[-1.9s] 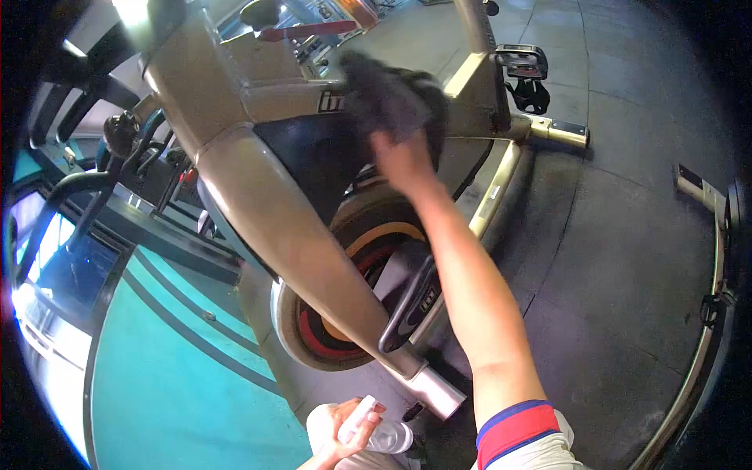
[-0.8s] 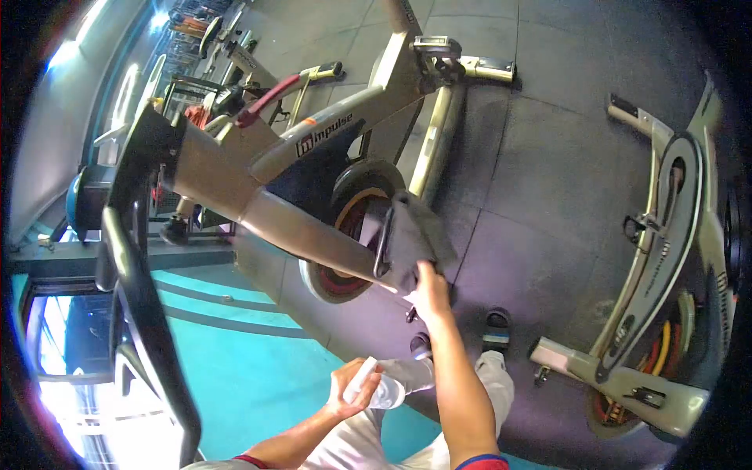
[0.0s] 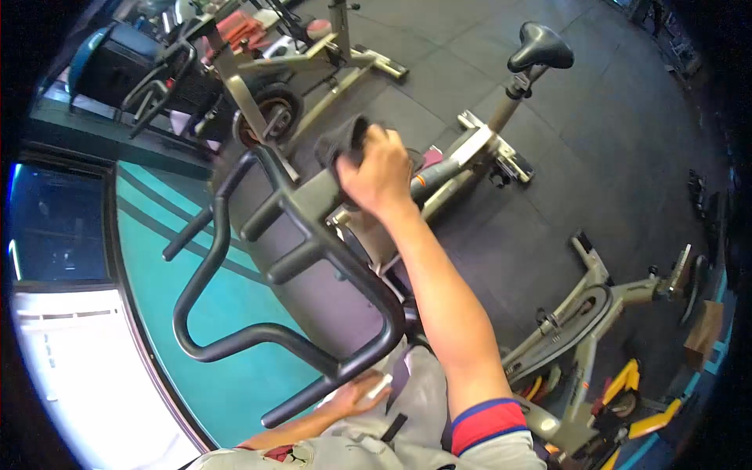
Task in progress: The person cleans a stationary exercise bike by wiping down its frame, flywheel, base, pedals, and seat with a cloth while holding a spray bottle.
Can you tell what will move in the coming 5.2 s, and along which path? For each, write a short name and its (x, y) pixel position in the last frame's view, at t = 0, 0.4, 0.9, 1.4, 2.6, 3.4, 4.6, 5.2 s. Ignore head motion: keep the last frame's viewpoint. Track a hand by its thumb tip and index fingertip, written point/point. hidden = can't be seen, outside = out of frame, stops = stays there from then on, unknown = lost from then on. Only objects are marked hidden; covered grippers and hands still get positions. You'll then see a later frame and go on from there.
dark gray cloth: (344, 143) (473, 214) (411, 146) (448, 176) (476, 153) (580, 58) (521, 32) (526, 35)
clear spray bottle with white nozzle: (378, 387) (413, 363) (459, 327) (466, 293) (512, 234) (507, 212) (481, 223) (486, 223)
left hand: (387, 391)/(385, 379) (397, 369)/(393, 358) (473, 324)/(466, 317) (479, 292)/(469, 286) (521, 235)/(512, 234) (515, 209)/(505, 210) (491, 220)/(485, 218) (498, 220)/(489, 217)
right hand: (340, 156)/(359, 142) (504, 221)/(492, 203) (412, 155)/(407, 149) (449, 186)/(443, 173) (461, 157)/(463, 156) (539, 34)/(546, 31) (522, 40)/(535, 25) (521, 36)/(525, 22)

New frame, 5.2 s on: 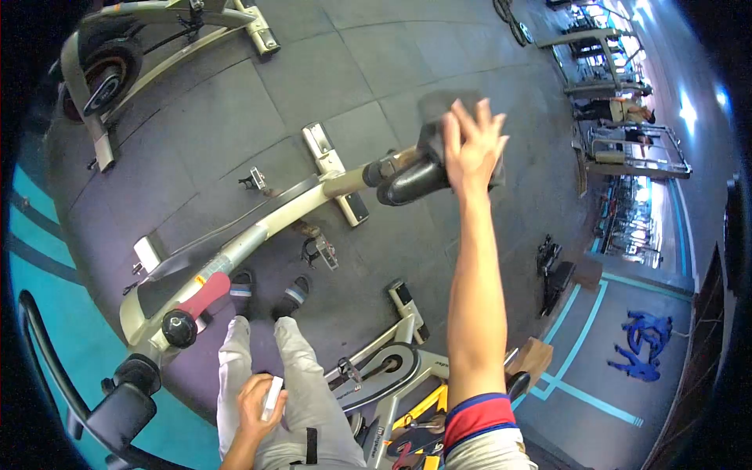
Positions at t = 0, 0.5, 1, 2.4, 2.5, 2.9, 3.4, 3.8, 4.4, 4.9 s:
dark gray cloth: (449, 127) (536, 166) (469, 139) (390, 187) (343, 201) (365, 207) (359, 208) (329, 198) (345, 196) (334, 197)
clear spray bottle with white nozzle: (271, 397) (278, 400) (276, 396) (303, 333) (301, 325) (302, 297) (313, 296) stops
left hand: (285, 394)/(276, 388) (293, 397)/(284, 390) (290, 393)/(282, 387) (316, 330)/(311, 326) (315, 322)/(309, 318) (312, 293)/(307, 292) (320, 299)/(319, 293) (316, 294)/(316, 286) (323, 297)/(323, 291) (323, 295)/(322, 290)
right hand: (439, 126)/(463, 105) (594, 198)/(573, 158) (469, 134)/(498, 130) (381, 194)/(377, 187) (361, 212)/(364, 201) (382, 207)/(374, 198) (361, 220)/(356, 199) (311, 206)/(329, 190) (326, 205)/(344, 192) (322, 202)/(341, 189)

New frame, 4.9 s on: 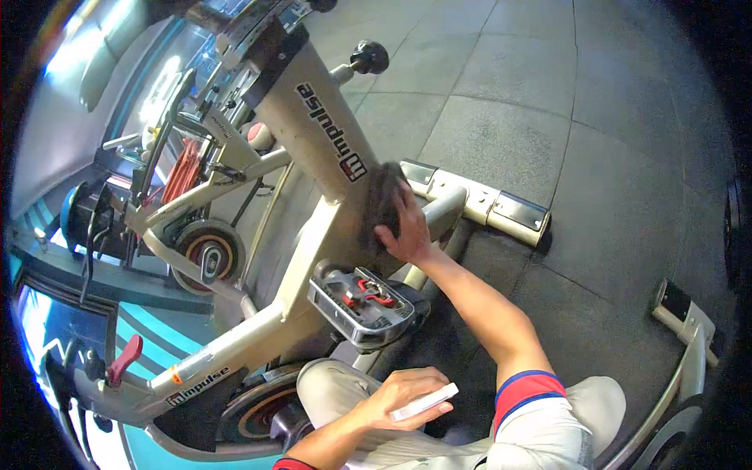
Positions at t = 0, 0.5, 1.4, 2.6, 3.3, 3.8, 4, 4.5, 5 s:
dark gray cloth: (385, 202) (480, 110) (363, 182) (546, 145) (496, 191) (522, 204) (524, 204) (518, 216) (477, 184)
clear spray bottle with white nozzle: (423, 403) (415, 424) (417, 400) (498, 279) (476, 342) (475, 334) (474, 336) (465, 345) (473, 350)
left hand: (450, 408)/(448, 397) (439, 432)/(440, 417) (440, 406)/(440, 393) (509, 239)/(503, 252) (493, 341)/(487, 337) (495, 334)/(489, 327) (492, 335)/(488, 329) (486, 347)/(480, 337) (490, 354)/(486, 339)
right hand: (371, 223)/(384, 180) (515, 95)/(452, 65) (347, 204)/(371, 148) (544, 123)/(547, 128) (481, 197)/(488, 180) (492, 191)/(500, 187) (505, 192)/(512, 190) (489, 216)/(495, 196) (464, 197)/(465, 180)

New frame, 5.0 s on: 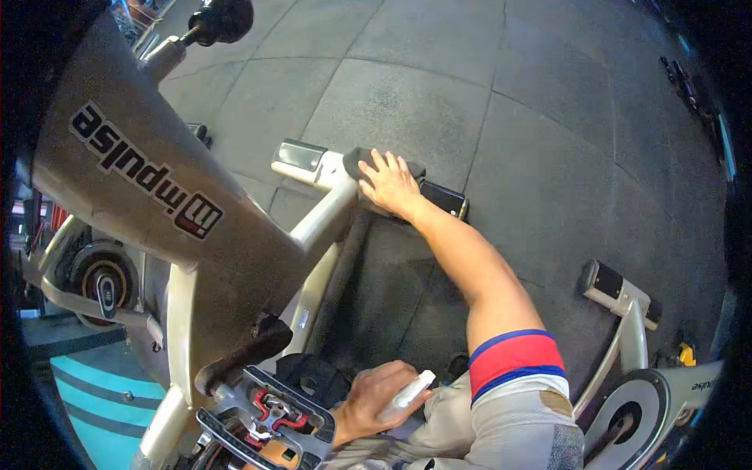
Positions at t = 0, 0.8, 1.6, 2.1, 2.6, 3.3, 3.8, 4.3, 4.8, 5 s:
dark gray cloth: (378, 168) (378, 181) (362, 192) (328, 300) (322, 281) (307, 295) (298, 322) (285, 332) (271, 335) (247, 374)
clear spray bottle with white nozzle: (408, 395) (385, 462) outside outside outside outside outside outside stops
left hand: (428, 396)/(420, 382) (410, 463)/(405, 452) outside/(415, 459) outside outside outside outside outside outside outside
right hand: (362, 186)/(362, 165) (359, 175)/(370, 165) (348, 190)/(353, 179) (300, 334)/(295, 310) (311, 319)/(307, 295) (301, 321)/(295, 300) (288, 351)/(283, 342) (276, 337)/(288, 323) (262, 362)/(261, 346) (257, 388)/(243, 371)

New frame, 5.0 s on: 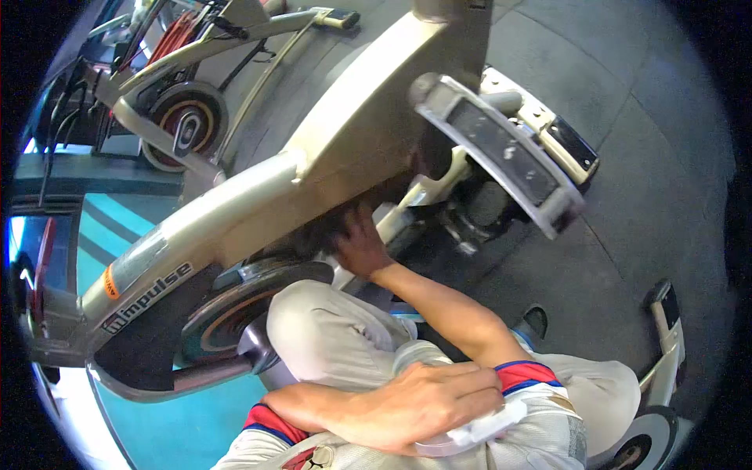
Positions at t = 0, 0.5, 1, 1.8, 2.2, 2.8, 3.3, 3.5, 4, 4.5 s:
dark gray cloth: (334, 229) (356, 223) (348, 230) (343, 228) (384, 193) (345, 215) (485, 140) (495, 128) (494, 92) (505, 96)
clear spray bottle with white nozzle: (464, 423) (459, 428) (463, 417) (474, 425) (475, 422) (486, 413) (499, 407) (503, 390) (509, 371) (505, 378)
left hand: (455, 439)/(500, 397) (450, 450)/(494, 406) (459, 433)/(494, 389) (480, 439)/(506, 405) (495, 433)/(505, 406) (507, 420)/(516, 396) (521, 416)/(530, 389) (523, 399)/(531, 375) (528, 379)/(534, 357) (526, 388)/(534, 366)
right hand: (335, 249)/(330, 224) (339, 259)/(319, 247) (326, 260)/(313, 234) (329, 255)/(309, 243) (359, 203)/(368, 185) (343, 226)/(354, 202) (452, 158)/(479, 135) (475, 123)/(504, 110) (499, 87)/(503, 88) (521, 103)/(516, 111)

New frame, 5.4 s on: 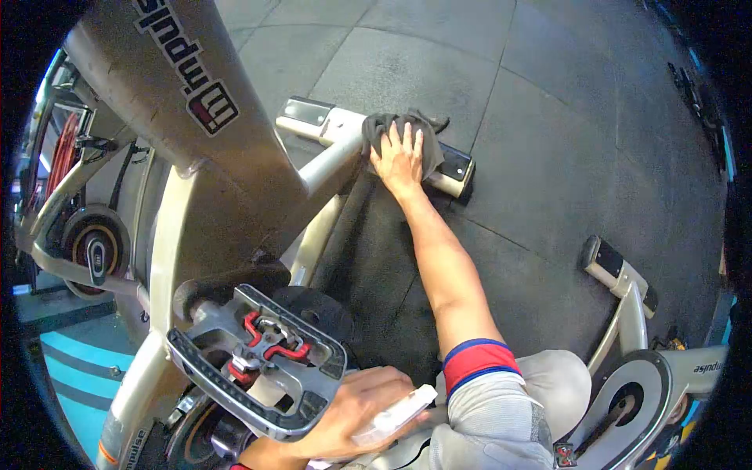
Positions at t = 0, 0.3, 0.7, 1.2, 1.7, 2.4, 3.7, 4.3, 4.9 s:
dark gray cloth: (403, 137) (452, 162) (320, 138) (324, 175) (305, 243) (279, 288) (328, 323) (320, 294) (295, 238)
clear spray bottle with white nozzle: (395, 415) (398, 445) outside outside outside outside outside outside outside
silver bike pedal with red clip and toe cage: (259, 358) (259, 358) (259, 358) (259, 358) (259, 358) (259, 358) (270, 344) (282, 336) (261, 354)
left hand: (423, 422)/(420, 400) (419, 452)/(419, 429) outside/(386, 469) outside outside outside outside outside outside
right hand: (371, 151)/(385, 131) (445, 159)/(459, 159) (329, 150)/(333, 127) (301, 213)/(306, 190) (294, 266)/(293, 239) (286, 305)/(284, 285) (341, 270)/(288, 264) (370, 242)/(311, 224) (370, 230)/(293, 219)

